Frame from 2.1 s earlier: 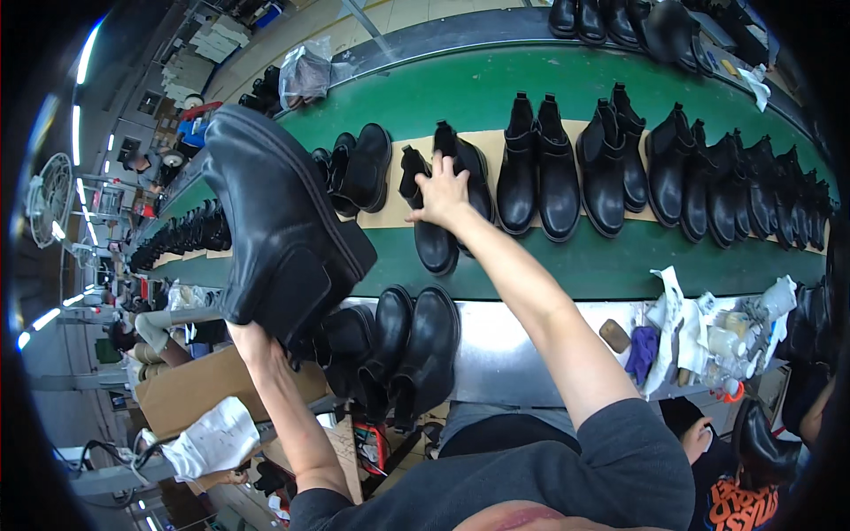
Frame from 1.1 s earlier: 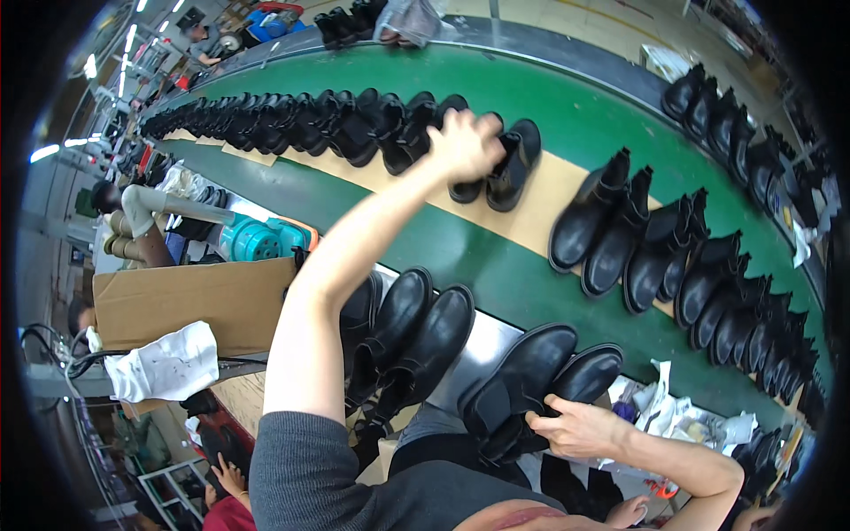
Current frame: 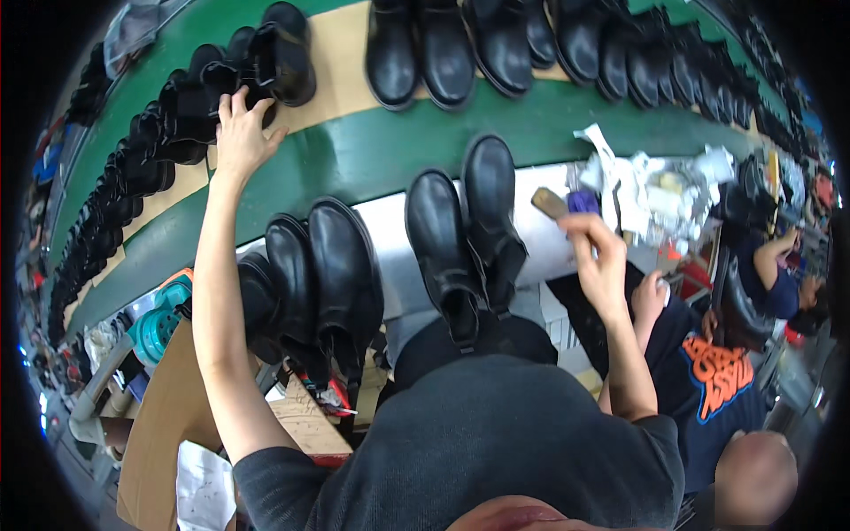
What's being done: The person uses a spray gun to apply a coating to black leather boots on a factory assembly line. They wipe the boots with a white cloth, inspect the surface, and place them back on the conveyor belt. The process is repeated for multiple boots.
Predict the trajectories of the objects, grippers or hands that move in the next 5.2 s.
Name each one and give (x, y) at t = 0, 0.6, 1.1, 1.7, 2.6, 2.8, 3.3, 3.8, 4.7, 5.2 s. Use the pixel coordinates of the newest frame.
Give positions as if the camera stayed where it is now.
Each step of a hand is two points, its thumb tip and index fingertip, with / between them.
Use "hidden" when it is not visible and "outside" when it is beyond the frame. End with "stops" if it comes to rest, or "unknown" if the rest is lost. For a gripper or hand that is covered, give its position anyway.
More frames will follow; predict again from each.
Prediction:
black leather ankle boot: (442, 252) (457, 261) (533, 289) (465, 249) (446, 284) (481, 258) (503, 274) (428, 218) (607, 370) (607, 370)
black leather ankle boot: (493, 219) (506, 250) (548, 221) (534, 259) (543, 230) (547, 251) (558, 235) (580, 189) (567, 310) (559, 267)
left hand: (278, 128)/(267, 98) (382, 251)/(417, 252) (423, 253)/(457, 248) (440, 246)/(467, 227) (448, 258)/(464, 244) (434, 248)/(425, 221) (437, 252)/(439, 224) (376, 223)/(389, 215) (529, 309)/(523, 274) (524, 226)/(538, 223)
right hand: (580, 235)/(567, 229) (505, 231)/(500, 209) (551, 224)/(512, 228) (568, 233)/(530, 211) (629, 252)/(626, 247) (569, 230)/(547, 215) (570, 213)/(536, 198) (561, 189)/(510, 191) (606, 241)/(573, 252) (627, 182)/(631, 180)

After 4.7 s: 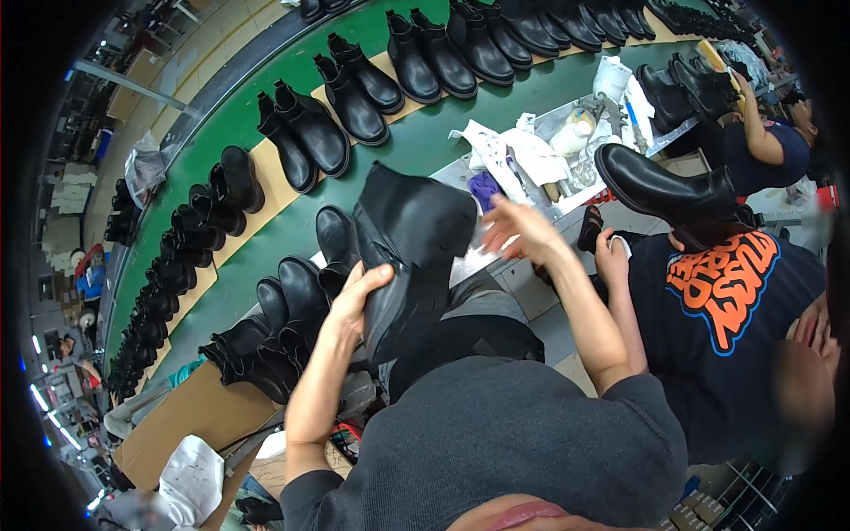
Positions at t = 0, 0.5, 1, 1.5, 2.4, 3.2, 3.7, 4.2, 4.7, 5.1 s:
black leather ankle boot: (405, 252) (405, 227) (388, 241) (387, 256) (400, 246) (401, 254) (396, 237) (392, 240) (384, 238) (391, 259)
white wiping cloth: (491, 154) (493, 143) (553, 241) (589, 202) (528, 215) (455, 228) (506, 182) (448, 218) (496, 179) (445, 229)
left hand: (389, 270)/(400, 253) (377, 214)/(408, 211) (347, 244)/(383, 216) (361, 267)/(389, 243) (420, 246)/(396, 240) (425, 257)/(402, 245) (416, 253)/(390, 236) (412, 250)/(388, 232) (408, 267)/(383, 249) (418, 275)/(387, 263)
right hand: (495, 198)/(481, 227) (511, 142)/(518, 139) (588, 201)/(578, 204) (608, 165)/(630, 159) (519, 223)/(511, 210) (468, 234)/(446, 230) (505, 192)/(487, 178) (455, 227)/(436, 223) (494, 188)/(469, 164) (459, 250)/(441, 232)

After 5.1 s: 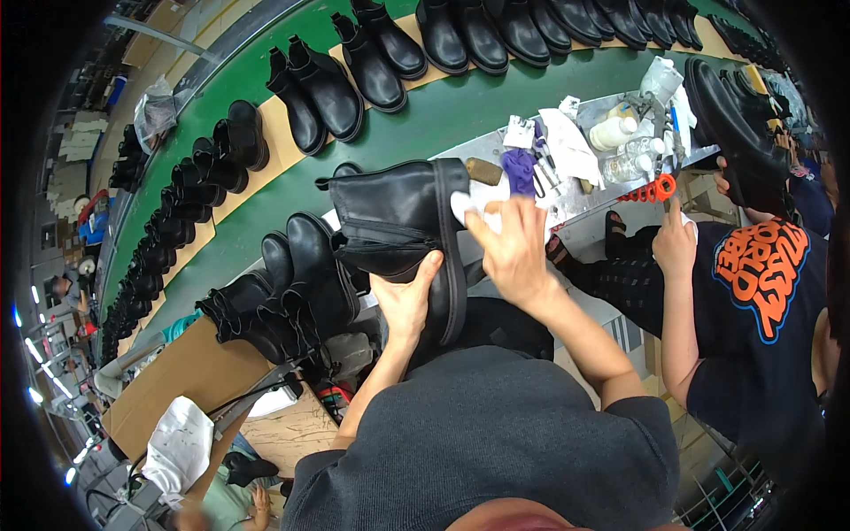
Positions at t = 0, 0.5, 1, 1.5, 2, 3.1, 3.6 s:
black leather ankle boot: (409, 232) (406, 239) (407, 237) (414, 240) (412, 213) (426, 234) (433, 230)
white wiping cloth: (475, 210) (462, 174) (470, 221) (472, 176) (563, 234) (488, 203) (496, 181)
left hand: (438, 253)/(405, 236) (440, 258)/(405, 237) (439, 259)/(404, 237) (445, 257)/(414, 238) (438, 231)/(410, 215) (457, 259)/(436, 245) (461, 259)/(441, 242)
right hand: (485, 232)/(468, 211) (477, 201)/(457, 168) (476, 249)/(463, 219) (486, 207)/(467, 170) (559, 199)/(563, 190) (491, 233)/(481, 196) (512, 211)/(493, 175)

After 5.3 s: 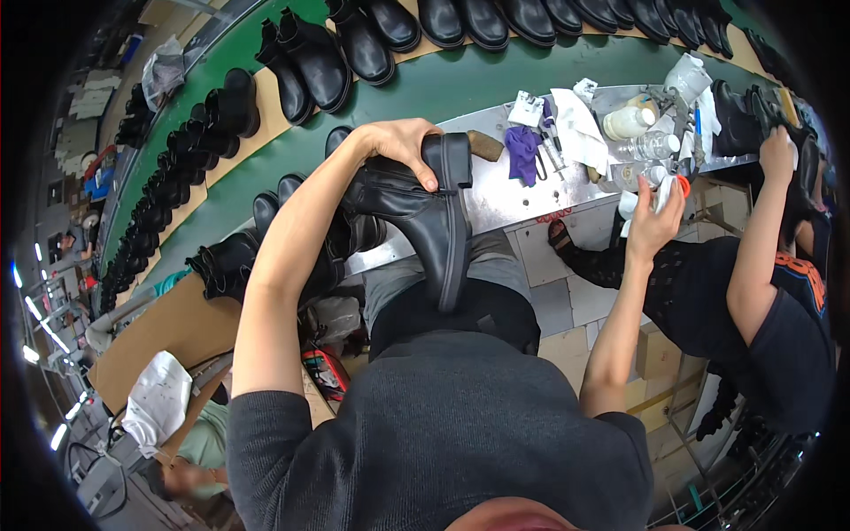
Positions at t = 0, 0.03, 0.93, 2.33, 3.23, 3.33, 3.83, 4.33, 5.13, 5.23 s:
black leather ankle boot: (422, 206) (422, 212) (445, 231) (443, 223) (412, 122) (417, 121) (427, 144) (409, 55) (426, 63) (421, 68)
white wiping cloth: (643, 203) (637, 202) (507, 167) (505, 196) (559, 188) (568, 160) (561, 149) stops
spray gun with white cup: (684, 90) (684, 90) (684, 90) (684, 90) (684, 90) (684, 90) (684, 90) (698, 88) (606, 106) (602, 104)
left hand: (430, 194)/(441, 159) (429, 199)/(443, 163) (454, 223)/(487, 161) (449, 231)/(467, 144) (392, 143)/(408, 94) (401, 144)/(409, 89) (407, 179)/(420, 117) (391, 82)/(404, 45) (405, 67)/(411, 59) (395, 68)/(402, 60)
right hand: (641, 178)/(668, 176) (639, 180)/(668, 178) (524, 180)/(499, 164) (537, 204)/(502, 200) (567, 180)/(558, 154) (570, 155)/(570, 127) (686, 156)/(693, 153) (682, 120)/(684, 115) (564, 192)/(565, 173) (569, 200)/(572, 171)

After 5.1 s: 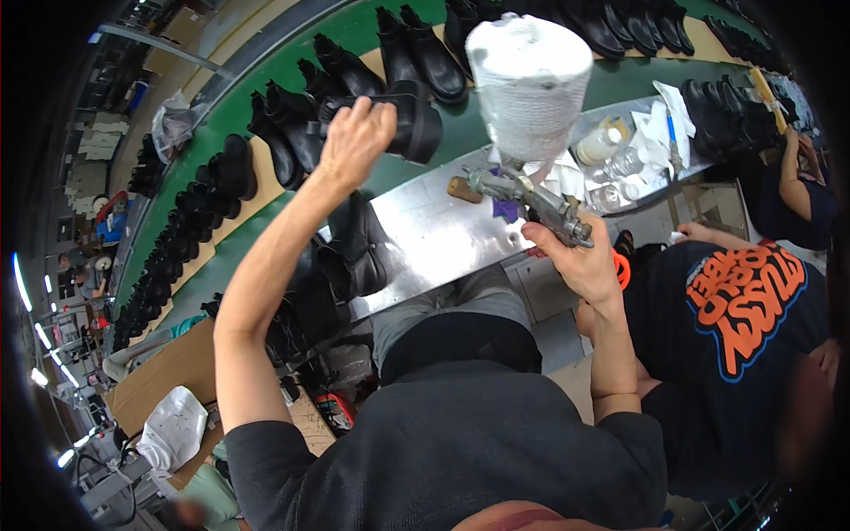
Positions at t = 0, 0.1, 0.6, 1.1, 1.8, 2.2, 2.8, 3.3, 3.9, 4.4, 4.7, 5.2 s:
black leather ankle boot: (396, 123) (392, 128) (393, 164) (379, 205) (374, 211) (371, 210) (375, 188) (377, 195) stops
spray gun with white cup: (529, 146) (525, 146) (479, 165) (430, 194) (405, 150) (374, 139) (694, 88) (657, 95) (639, 105) stops
left hand: (377, 131)/(380, 122) (369, 132)/(373, 124) (367, 168)/(377, 132) (360, 191)/(368, 175) (355, 198)/(371, 180) (348, 198)/(363, 181) (416, 241)/(417, 230) (398, 271)/(396, 249) (267, 269)/(235, 259) (250, 242)/(224, 237) (259, 240)/(237, 242) (276, 263)/(254, 265)
right hand: (521, 230)/(524, 212) (526, 237)/(529, 208) (510, 240)/(516, 203) (494, 260)/(500, 224) (470, 212)/(479, 178) (479, 218)/(483, 189) (675, 122)/(676, 119) (653, 127)/(647, 130) (643, 124)/(634, 127) (679, 97)/(678, 103) outside (372, 63)/(374, 49)

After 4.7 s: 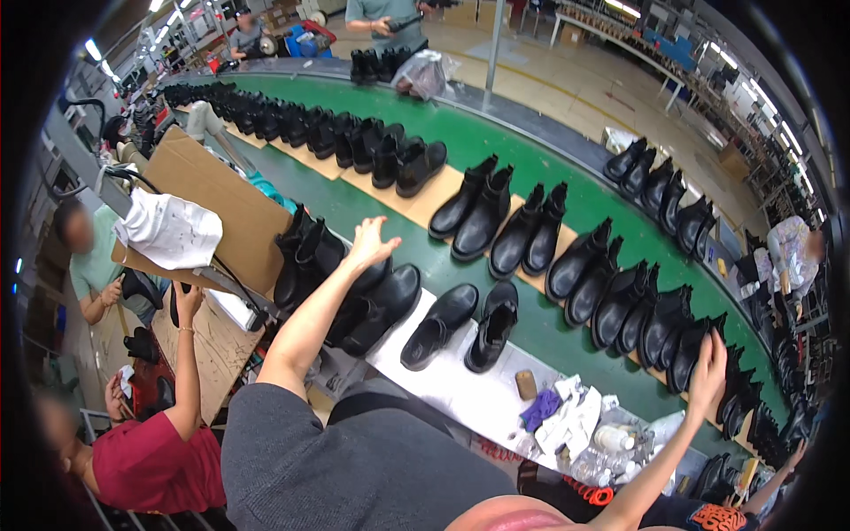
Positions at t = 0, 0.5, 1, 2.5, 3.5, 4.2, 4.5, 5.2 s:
black boot with white tag: hidden hidden hidden (579, 79) (678, 214) (745, 440) (754, 427) hidden
black boot with white tag: hidden hidden hidden (649, 83) (649, 83) (579, 109) (567, 102) (590, 129)
left hand: (398, 243)/(383, 218) (383, 267)/(368, 244) (405, 254)/(394, 231) (580, 110)/(537, 70) (673, 224)/(664, 187) (581, 122)/(550, 91) (581, 118)/(564, 94) (608, 144)/(597, 135)
right hand: (707, 343)/(714, 333) (594, 276)/(601, 265) (602, 278)/(606, 271) (647, 163)/(642, 167) (697, 236)/(670, 214) (745, 456)/(740, 427) (747, 447)/(750, 425) (720, 451)/(720, 440)

